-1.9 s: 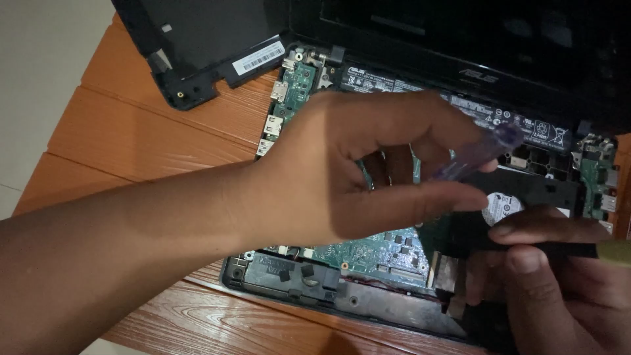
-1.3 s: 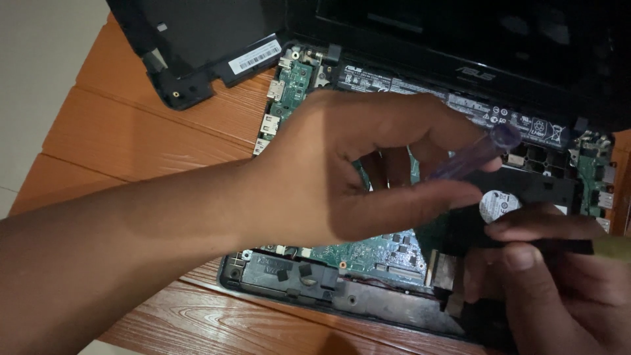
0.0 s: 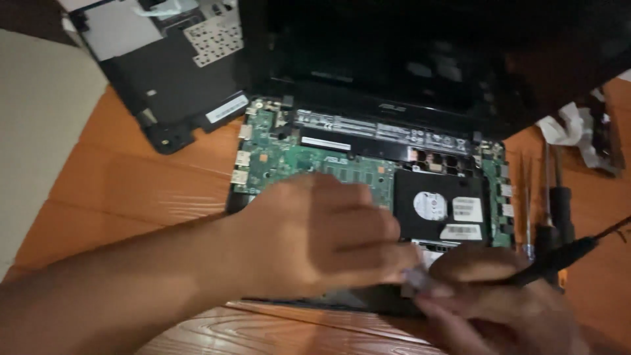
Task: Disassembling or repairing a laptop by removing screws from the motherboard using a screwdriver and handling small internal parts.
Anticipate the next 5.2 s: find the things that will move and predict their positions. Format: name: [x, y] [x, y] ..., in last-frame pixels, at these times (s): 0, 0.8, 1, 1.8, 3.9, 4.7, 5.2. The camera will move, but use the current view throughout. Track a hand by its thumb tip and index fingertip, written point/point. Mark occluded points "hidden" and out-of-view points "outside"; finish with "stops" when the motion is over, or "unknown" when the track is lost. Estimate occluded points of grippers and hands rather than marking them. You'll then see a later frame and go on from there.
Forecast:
clear blue-purple handled screwdriver: [416, 279] [418, 213] [418, 211] [603, 222] [533, 221] stops
black pry tool with yellow end: [557, 260] [547, 237] [539, 236] hidden hidden hidden hidden
left hand: [406, 257]/[410, 249] [360, 164]/[360, 148] [361, 163]/[352, 143] [363, 172]/[362, 152] [341, 132]/[358, 138] [352, 147]/[357, 152] [350, 147]/[355, 155]
right hand: [436, 300]/[432, 292] [455, 248]/[463, 259] [451, 263]/[473, 249] [606, 305]/[599, 269] [588, 320]/[581, 274] outside/[514, 285] outside/[518, 302]

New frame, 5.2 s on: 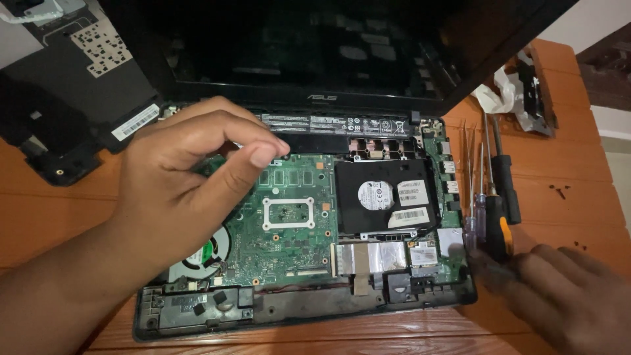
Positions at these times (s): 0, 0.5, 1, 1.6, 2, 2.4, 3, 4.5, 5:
clear purple handled screwdriver: [471, 219] [471, 219] [476, 221] [526, 259] [416, 221] [316, 218] [275, 141] [255, 148] [261, 153]
black pry tool with yellow end: hidden hidden hidden hidden hidden [463, 112] [413, 228] [435, 196] [417, 210]
left hand: [270, 146]/[280, 153] [273, 149]/[282, 154] [277, 154]/[282, 156] [287, 196]/[293, 183] [310, 280]/[328, 233] [305, 255]/[325, 230] [271, 163]/[313, 149] [259, 158]/[283, 180] [273, 160]/[288, 189]
right hand: [492, 351]/[479, 272] [494, 304]/[472, 254] outside/[476, 266] [498, 214]/[505, 226] [481, 227]/[494, 229] [401, 198]/[408, 185] [408, 257]/[377, 215] [434, 186]/[419, 193] [405, 202]/[395, 216]

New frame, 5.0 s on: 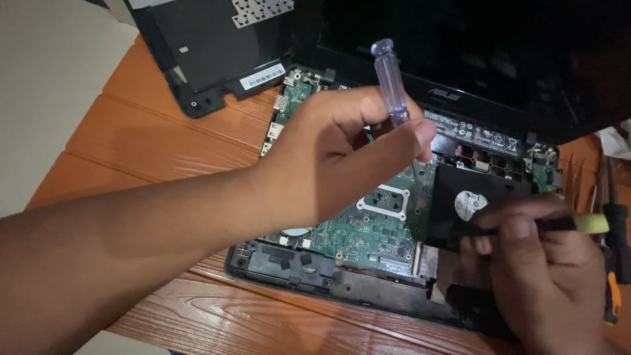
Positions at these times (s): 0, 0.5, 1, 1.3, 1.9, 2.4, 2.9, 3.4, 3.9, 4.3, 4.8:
clear purple handled screwdriver: [401, 122] [405, 123] [404, 125] [404, 124] [405, 124] [405, 124] [404, 121] [375, 74] [364, 57] [374, 66] [388, 85]
black pry tool with yellow end: [523, 228] [511, 237] [515, 235] [515, 226] [514, 222] [523, 217] [524, 218] [515, 223] [512, 226] [519, 228] [519, 228]
left hand: [430, 128]/[422, 164] [432, 130]/[423, 171] [433, 133]/[422, 171] [433, 134]/[424, 171] [433, 135]/[424, 167] [433, 134]/[425, 168] [431, 130]/[427, 164] [397, 70]/[398, 117] [383, 47]/[380, 104] [395, 65]/[395, 113] [419, 89]/[404, 129]
right hand: [512, 216]/[489, 229] [513, 222]/[476, 236] [517, 221]/[487, 239] [520, 211]/[489, 226] [515, 209]/[483, 223] [510, 206]/[483, 212] [502, 207]/[479, 217] [525, 221]/[483, 205] [512, 224]/[487, 202] [515, 224]/[488, 214] [517, 217]/[492, 218]

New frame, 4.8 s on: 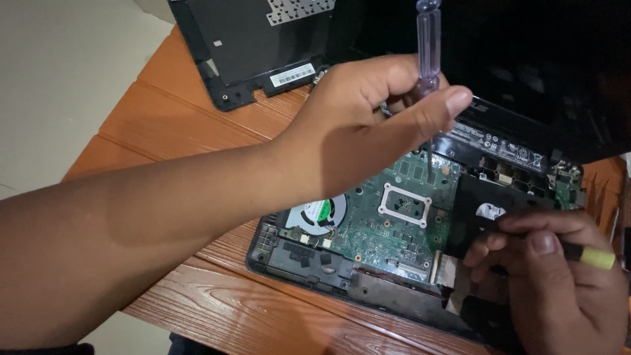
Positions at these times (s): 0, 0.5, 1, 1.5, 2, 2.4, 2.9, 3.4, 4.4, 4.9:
clear purple handled screwdriver: [429, 89] [417, 93] [422, 94] [421, 105] [422, 98] [422, 93] [435, 142] [432, 170] [432, 183] [434, 189]
black pry tool with yellow end: [540, 243] [545, 243] [539, 236] [540, 238] [548, 242] [531, 269] [511, 259] [510, 261] [517, 264] [517, 265]
left hand: [462, 95]/[439, 134] [444, 96]/[461, 120] [451, 96]/[470, 115] [453, 109]/[471, 115] [452, 103]/[475, 111] [452, 92]/[480, 110] [462, 151]/[477, 157] [459, 181]/[467, 182] [458, 192]/[493, 179] [459, 198]/[531, 123]
right hand: [539, 231]/[512, 230] [545, 232]/[523, 230] [534, 226]/[512, 226] [533, 230]/[514, 226] [548, 238]/[522, 227] [528, 260]/[509, 258] [532, 262]/[501, 249] [525, 260]/[497, 247] [531, 257]/[507, 249] [532, 268]/[514, 245]

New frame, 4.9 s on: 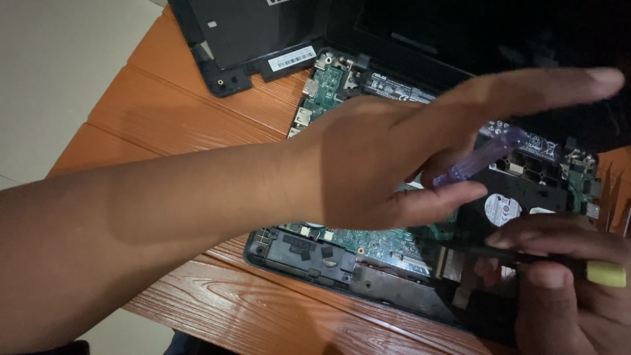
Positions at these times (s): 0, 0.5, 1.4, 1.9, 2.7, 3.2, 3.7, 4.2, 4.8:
clear purple handled screwdriver: [446, 179] [467, 159] [465, 162] [478, 176] [475, 183] [475, 182] [478, 182] [478, 176] [468, 184]
black pry tool with yellow end: [532, 260] [520, 260] [527, 259] [529, 257] [530, 257] stops
left hand: [472, 189]/[559, 106] [467, 160]/[553, 142] [502, 179]/[556, 138] [502, 200]/[559, 151] [501, 202]/[556, 167] [502, 201]/[560, 164] [502, 200]/[558, 168] [507, 197]/[576, 150] [500, 195]/[567, 168]
right hand: [550, 263]/[530, 239] [538, 263]/[516, 251] [532, 250]/[516, 244] [536, 251]/[518, 244] [534, 252]/[518, 240] [538, 255]/[519, 242] [535, 252]/[518, 241] [539, 253]/[518, 243] [542, 255]/[519, 244]

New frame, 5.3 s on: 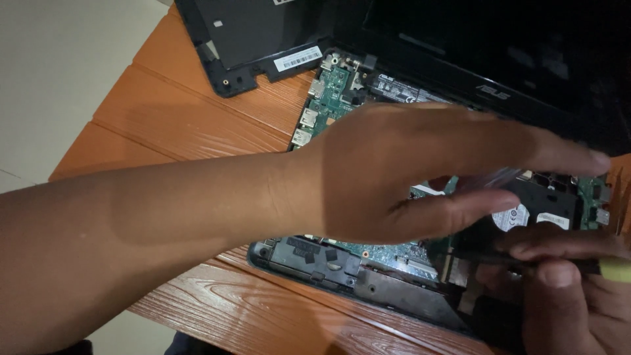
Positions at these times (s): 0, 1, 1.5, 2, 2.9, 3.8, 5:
clear purple handled screwdriver: [473, 184] [476, 182] [444, 103] [426, 87] [442, 84] [447, 82] [476, 113]
black pry tool with yellow end: [542, 263] [527, 265] [544, 262] [588, 270] [580, 256] [586, 241] [575, 259]
left hand: [512, 198]/[584, 168] [510, 201]/[571, 169] [470, 41]/[490, 5] [427, 7]/outside [421, 14]/outside [475, 60]/[484, 34] [485, 105]/[525, 46]
right hand: [553, 259]/[528, 249] [528, 261]/[510, 256] [567, 264]/[533, 244] [573, 256]/[541, 223] [584, 265]/[531, 214] [591, 230]/[550, 240] [565, 243]/[520, 245]

